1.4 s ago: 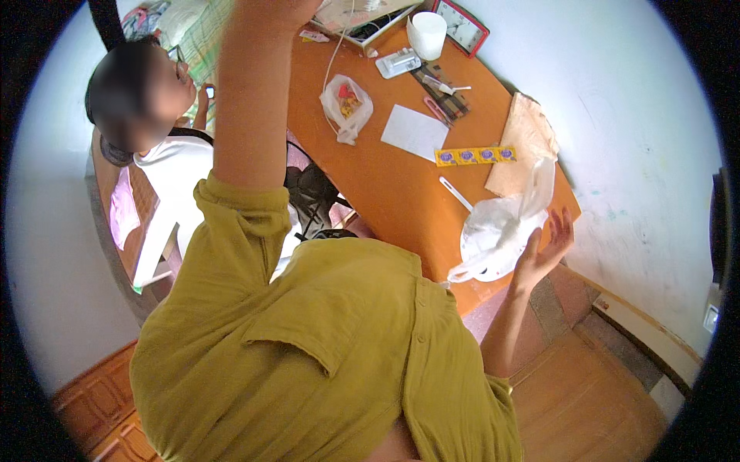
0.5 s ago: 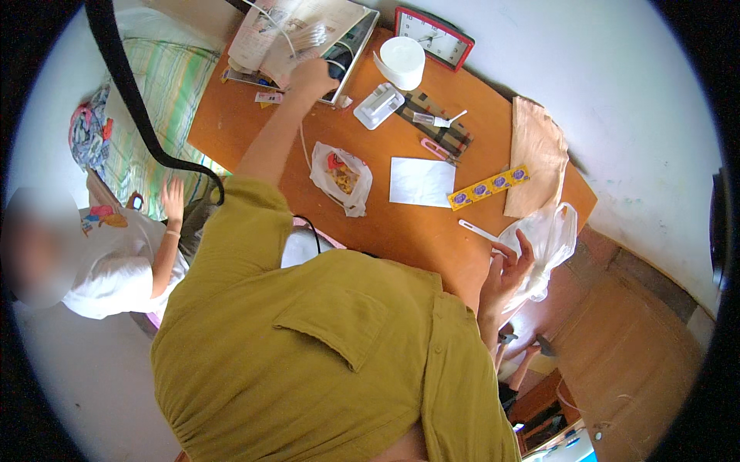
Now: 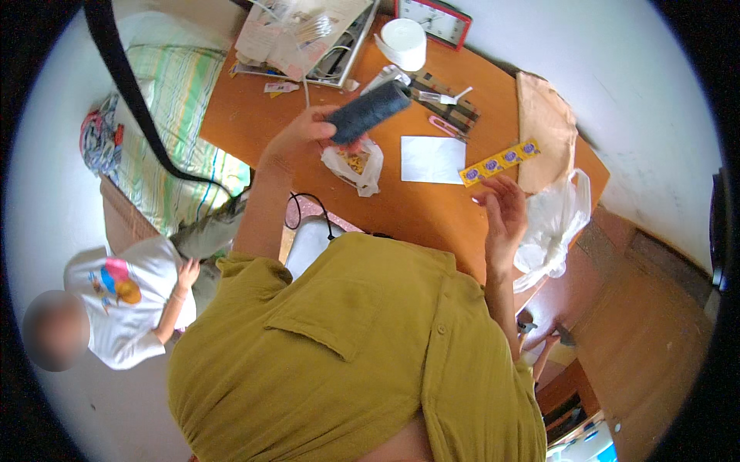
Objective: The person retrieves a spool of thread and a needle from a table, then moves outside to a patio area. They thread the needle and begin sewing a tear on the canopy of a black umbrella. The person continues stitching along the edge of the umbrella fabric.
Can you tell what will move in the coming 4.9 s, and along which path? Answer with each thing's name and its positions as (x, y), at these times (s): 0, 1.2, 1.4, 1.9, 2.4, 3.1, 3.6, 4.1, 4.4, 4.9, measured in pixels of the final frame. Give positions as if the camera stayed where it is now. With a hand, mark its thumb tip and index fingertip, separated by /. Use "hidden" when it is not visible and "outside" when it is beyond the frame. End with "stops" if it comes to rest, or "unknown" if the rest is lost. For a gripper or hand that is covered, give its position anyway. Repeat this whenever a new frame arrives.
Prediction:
dark thread spool: (368, 111) (429, 205) (429, 205) (429, 205) (429, 205) (429, 205) (445, 202) (399, 208) (391, 217) (515, 349)
pink thread snips: (447, 127) (447, 127) (447, 127) (447, 127) (447, 127) (447, 127) (447, 127) (436, 119) (442, 130) (516, 365)
left hand: (333, 132)/(360, 125) (385, 152)/(383, 142) (320, 92)/(321, 84) (292, 42)/(296, 36) (297, 53)/(302, 50) (338, 128)/(344, 122) (439, 222)/(439, 194) (403, 223)/(395, 203) (404, 229)/(396, 215) (512, 355)/(519, 346)
right hand: (490, 196)/(500, 178) (464, 196)/(465, 191) (474, 203)/(485, 197) (471, 185)/(486, 172) (383, 78)/(379, 72) (404, 103)/(404, 102) (528, 212)/(531, 209) (441, 126)/(445, 126) (442, 137)/(445, 133) (508, 363)/(514, 360)

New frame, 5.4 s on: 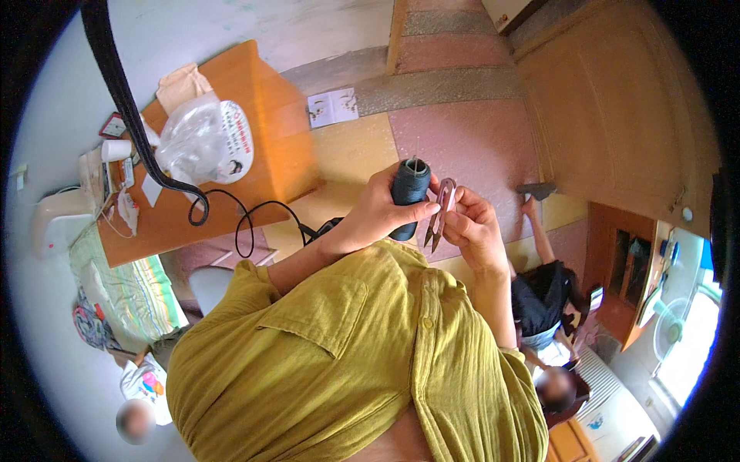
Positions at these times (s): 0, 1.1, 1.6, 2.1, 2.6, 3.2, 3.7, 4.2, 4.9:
dark thread spool: (408, 196) outside hidden hidden hidden hidden hidden hidden hidden
pink thread snips: (441, 213) outside hidden hidden hidden hidden hidden hidden hidden
left hand: (439, 208)/(434, 186) outside unknown
right hand: (451, 212)/(449, 207) outside unknown

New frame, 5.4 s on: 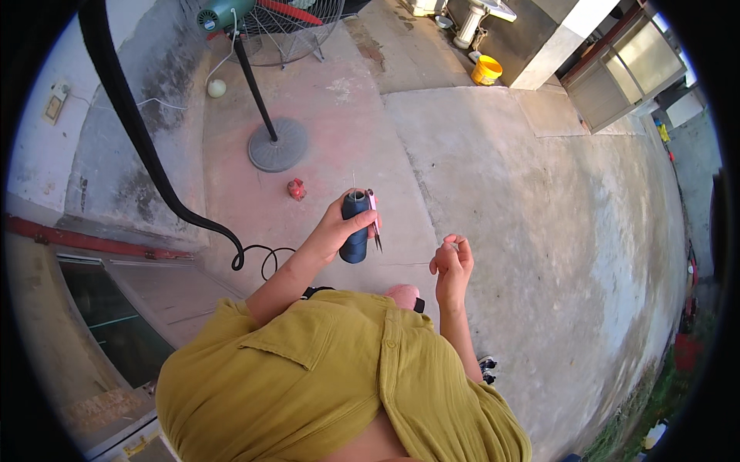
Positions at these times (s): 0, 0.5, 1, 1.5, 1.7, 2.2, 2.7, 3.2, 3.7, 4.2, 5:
dark thread spool: (354, 225) (480, 55) outside outside outside outside outside outside outside stops
pink thread snips: (373, 218) (484, 64) (472, 2) outside outside outside outside outside outside stops
left hand: (375, 213)/(374, 205) (479, 83)/(464, 78) (446, 2)/(455, 13) outside outside outside outside outside outside outside outside
right hand: (448, 244)/(448, 241) (473, 81)/(467, 80) (472, 11)/(470, 15) outside outside outside outside outside outside outside outside

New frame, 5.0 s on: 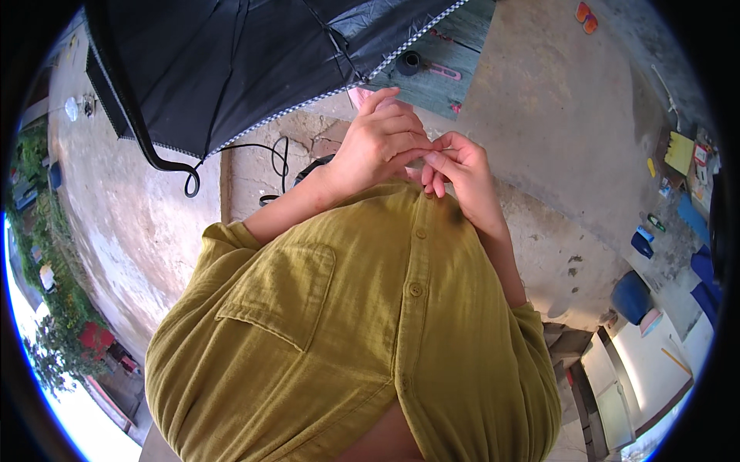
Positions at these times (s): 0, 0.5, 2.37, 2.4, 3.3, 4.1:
sewing needle: (430, 151) (425, 148) (352, 122) (354, 121) (374, 119) (394, 121)
left hand: (420, 155)/(426, 144) (414, 150)/(418, 151) (351, 131)/(353, 133) (352, 131)/(353, 132) (369, 134)/(369, 133) (386, 137)/(383, 134)
right hand: (430, 151)/(432, 154) (462, 139)/(465, 118) (515, 173)/(517, 174) (508, 179)/(512, 179) (429, 46)/(430, 45) (405, 101)/(399, 110)

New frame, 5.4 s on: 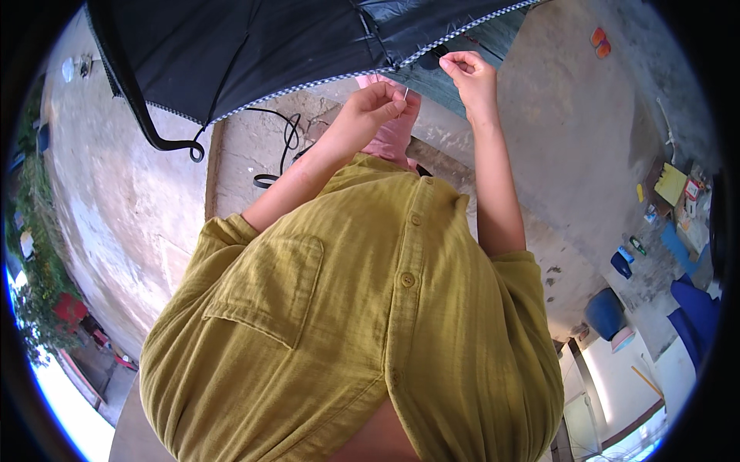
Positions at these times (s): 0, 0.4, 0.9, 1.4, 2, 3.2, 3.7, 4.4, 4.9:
sewing needle: (406, 94) (415, 98) (431, 106) (454, 120) (445, 122) hidden (463, 147) (464, 156) hidden
left hand: (401, 102)/(403, 106) (442, 128)/(441, 123) (440, 110)/(439, 111) (439, 108)/(441, 111) (431, 136)/(438, 139) unknown
right hand: (443, 58)/(445, 56) (461, 40)/(461, 37) (533, 62)/(530, 58) (477, 132)/(472, 128) (463, 131)/(457, 127) (469, 141)/(473, 151) (469, 149)/(472, 160) (469, 156)/(471, 166) (473, 152)/(471, 161)

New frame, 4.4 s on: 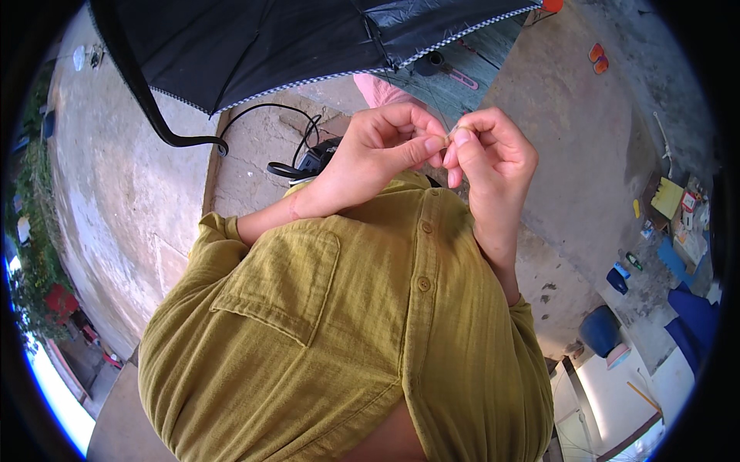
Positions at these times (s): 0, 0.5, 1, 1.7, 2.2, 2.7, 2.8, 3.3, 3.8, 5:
sewing needle: (452, 131) hidden hidden (443, 124) (444, 126) (443, 127) (443, 127) (441, 127) (444, 129) (439, 118)

